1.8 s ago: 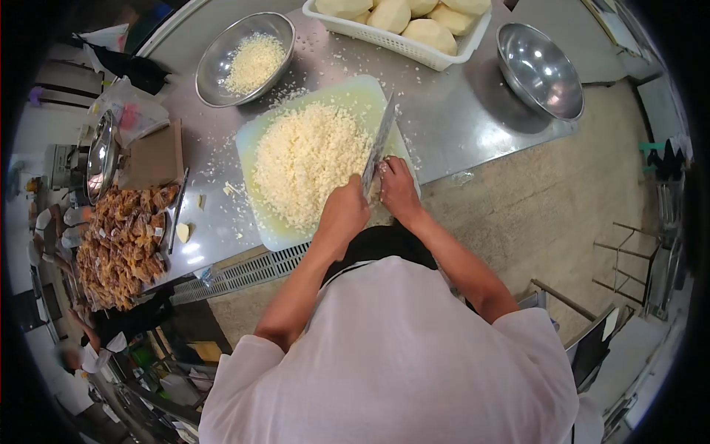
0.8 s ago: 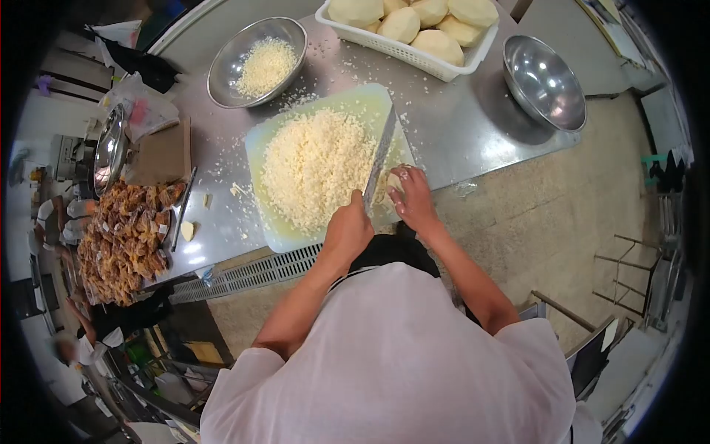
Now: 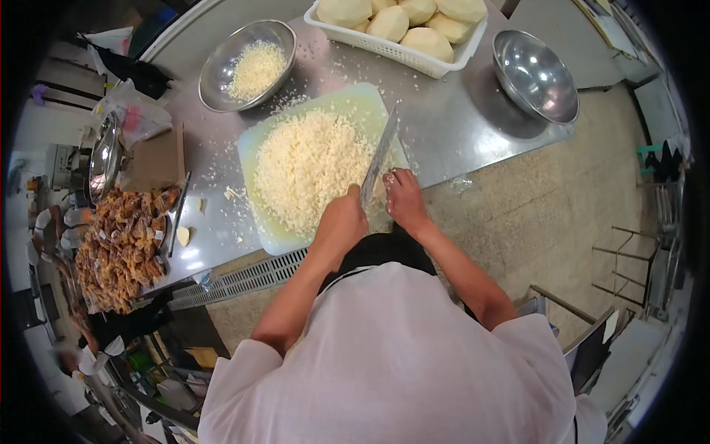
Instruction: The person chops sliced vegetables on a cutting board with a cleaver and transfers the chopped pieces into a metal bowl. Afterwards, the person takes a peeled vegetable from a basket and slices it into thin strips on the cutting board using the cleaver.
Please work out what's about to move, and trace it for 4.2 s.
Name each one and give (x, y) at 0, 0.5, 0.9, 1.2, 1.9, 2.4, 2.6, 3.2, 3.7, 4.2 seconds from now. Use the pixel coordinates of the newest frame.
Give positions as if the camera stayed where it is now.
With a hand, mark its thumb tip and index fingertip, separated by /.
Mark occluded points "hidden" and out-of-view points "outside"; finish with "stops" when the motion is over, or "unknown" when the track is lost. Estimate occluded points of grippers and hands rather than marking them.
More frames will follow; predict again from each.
cleaver with wooden handle: (379, 155) (390, 151) (390, 156) (385, 152) (383, 159) (394, 156) (394, 154) (381, 157) (388, 166) (396, 162)
left hand: (355, 206)/(353, 194) (371, 203)/(368, 194) (371, 205)/(367, 198) (362, 202)/(358, 195) (360, 210)/(358, 200) (370, 204)/(366, 195) (375, 206)/(371, 197) (356, 206)/(355, 199) (362, 214)/(359, 205) (373, 208)/(369, 200)
right hand: (391, 186)/(386, 176) (393, 189)/(389, 178) (395, 192)/(391, 179) (396, 188)/(395, 176) (394, 190)/(392, 182) (395, 193)/(391, 183) (396, 194)/(392, 183) (392, 197)/(393, 184) stops

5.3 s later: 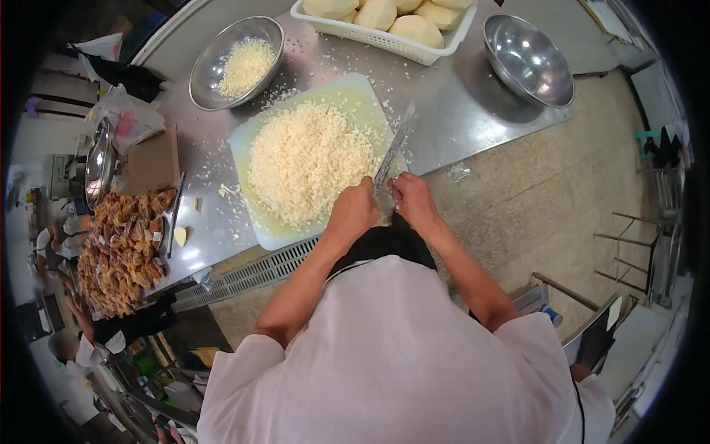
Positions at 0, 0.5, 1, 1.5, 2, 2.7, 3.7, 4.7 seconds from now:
cleaver with wooden handle: (393, 150) (398, 149) (402, 155) (326, 160) (302, 187) (269, 156) (238, 159) (275, 140)
pile of finely chopped pale vegetable: (307, 162) (307, 162) (307, 162) (287, 157) (290, 151) (298, 154) (295, 165) (302, 154)
left hand: (368, 198)/(365, 193) (377, 196)/(373, 192) (383, 198)/(380, 191) (313, 211)/(310, 202) (264, 212)/(260, 212) (249, 205)/(245, 200) (230, 204)/(224, 203) (281, 191)/(276, 188)
right hand: (399, 188)/(393, 183) (401, 188)/(397, 185) (426, 158)/(424, 152) (424, 144)/(422, 139) (410, 134)/(410, 128) (370, 137)/(372, 132) (332, 99)/(328, 88) (323, 107)/(299, 96)

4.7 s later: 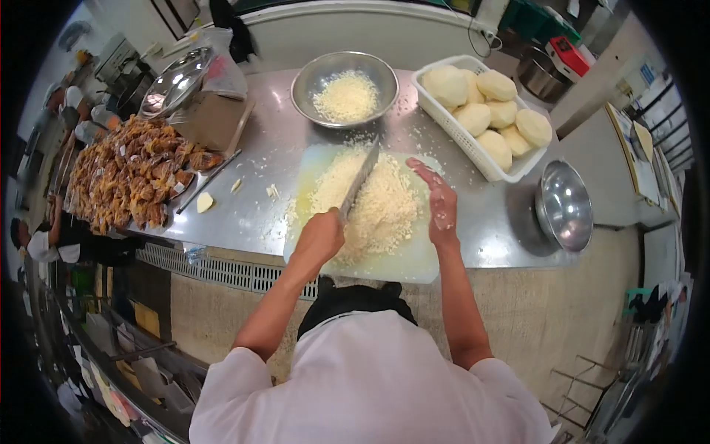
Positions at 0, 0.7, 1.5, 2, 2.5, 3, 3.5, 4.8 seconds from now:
cleaver with wooden handle: (358, 181) (345, 155) (332, 199) (387, 182) (401, 239) (366, 206) (339, 182) (323, 196)
left hand: (340, 225)/(336, 220) (311, 177)/(312, 174) (329, 241)/(328, 245) (354, 228)/(350, 228) (358, 267)/(351, 264) (326, 231)/(323, 226) (304, 213)/(300, 210) (314, 239)/(311, 238)
right hand: (439, 190)/(413, 165) (470, 236)/(453, 218) (381, 174)/(371, 173) (474, 210)/(450, 186) (498, 243)/(481, 218) (490, 238)/(472, 214) (450, 210)/(441, 194) (375, 170)/(364, 168)

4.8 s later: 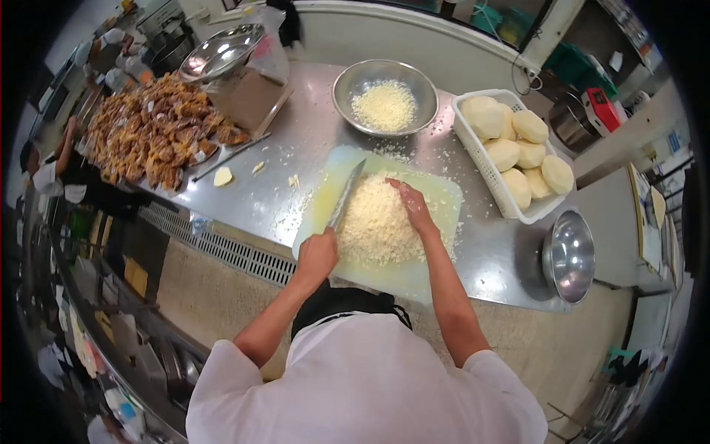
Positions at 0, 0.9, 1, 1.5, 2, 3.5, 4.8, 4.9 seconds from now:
cleaver with wooden handle: (345, 198) (354, 212) (352, 207) (370, 90) (350, 158) (305, 233) (363, 130) (364, 166)
pile of finely chopped pale vegetable: (377, 219) (375, 210) (373, 204) (384, 93) (392, 215) (383, 230) (405, 221) (405, 221)
left hand: (327, 237)/(324, 236) (355, 245)/(357, 247) (350, 244)/(350, 243) (369, 112)/(370, 115) (305, 173)/(299, 174) (310, 272)/(312, 277) (329, 171)/(323, 174) (323, 183)/(317, 185)
right hand: (402, 184)/(391, 179) (404, 191)/(391, 182) (405, 190)/(392, 179) (417, 75)/(411, 73) (430, 236)/(441, 226) (423, 228)/(418, 210) (438, 242)/(451, 229) (417, 252)/(440, 240)

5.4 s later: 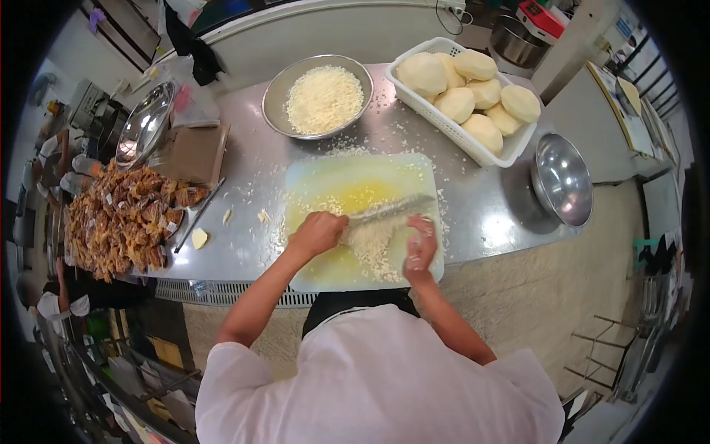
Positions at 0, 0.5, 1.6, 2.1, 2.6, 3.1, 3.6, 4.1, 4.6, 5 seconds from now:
cleaver with wooden handle: (385, 211) (338, 219) (316, 144) (307, 158) (395, 190) (297, 181) (309, 218) (362, 226) (340, 183) (300, 207)
pile of finely chopped pale vegetable: (375, 238) (366, 244) (325, 140) (323, 101) stops
left hand: (339, 223)/(338, 221) (329, 266)/(328, 271) (325, 188)/(326, 195) (291, 210)/(287, 216) (354, 207)/(352, 205) (278, 219)/(278, 221) (298, 262)/(295, 273) (363, 268)/(362, 275) (328, 221)/(330, 243) (286, 244)/(290, 263)
right hand: (413, 232)/(408, 219) (374, 231)/(377, 211) (347, 117)/(332, 108) (387, 177)/(395, 158) (434, 228)/(432, 205) (393, 243)/(407, 221) (366, 266)/(384, 230) (369, 252)/(386, 222) (337, 122)/(359, 88) (313, 35)/(312, 24)

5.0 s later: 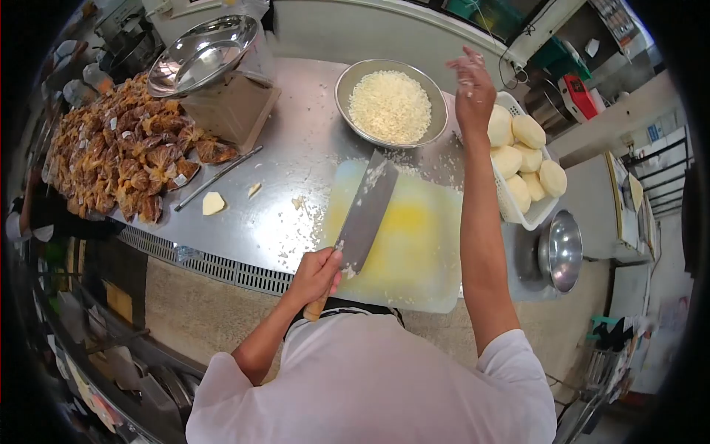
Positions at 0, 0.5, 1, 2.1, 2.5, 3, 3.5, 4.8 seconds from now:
cleaver with wooden handle: (366, 215) (371, 219) (391, 234) (391, 235) (392, 234) (393, 235) (398, 245) (396, 248)
left hand: (340, 249)/(337, 268) (347, 254)/(336, 261) (352, 260)/(345, 261) (356, 258)/(348, 258) (355, 258)/(348, 259) (356, 258)/(348, 257) (370, 274)/(369, 263) (367, 281)/(368, 267)
right hand: (459, 61)/(458, 47) (453, 128)/(442, 127) (427, 342)/(420, 342) (406, 349)/(398, 352) (407, 349)/(399, 351) (517, 263)/(522, 258) (521, 141)/(530, 109) (525, 127)/(525, 121)

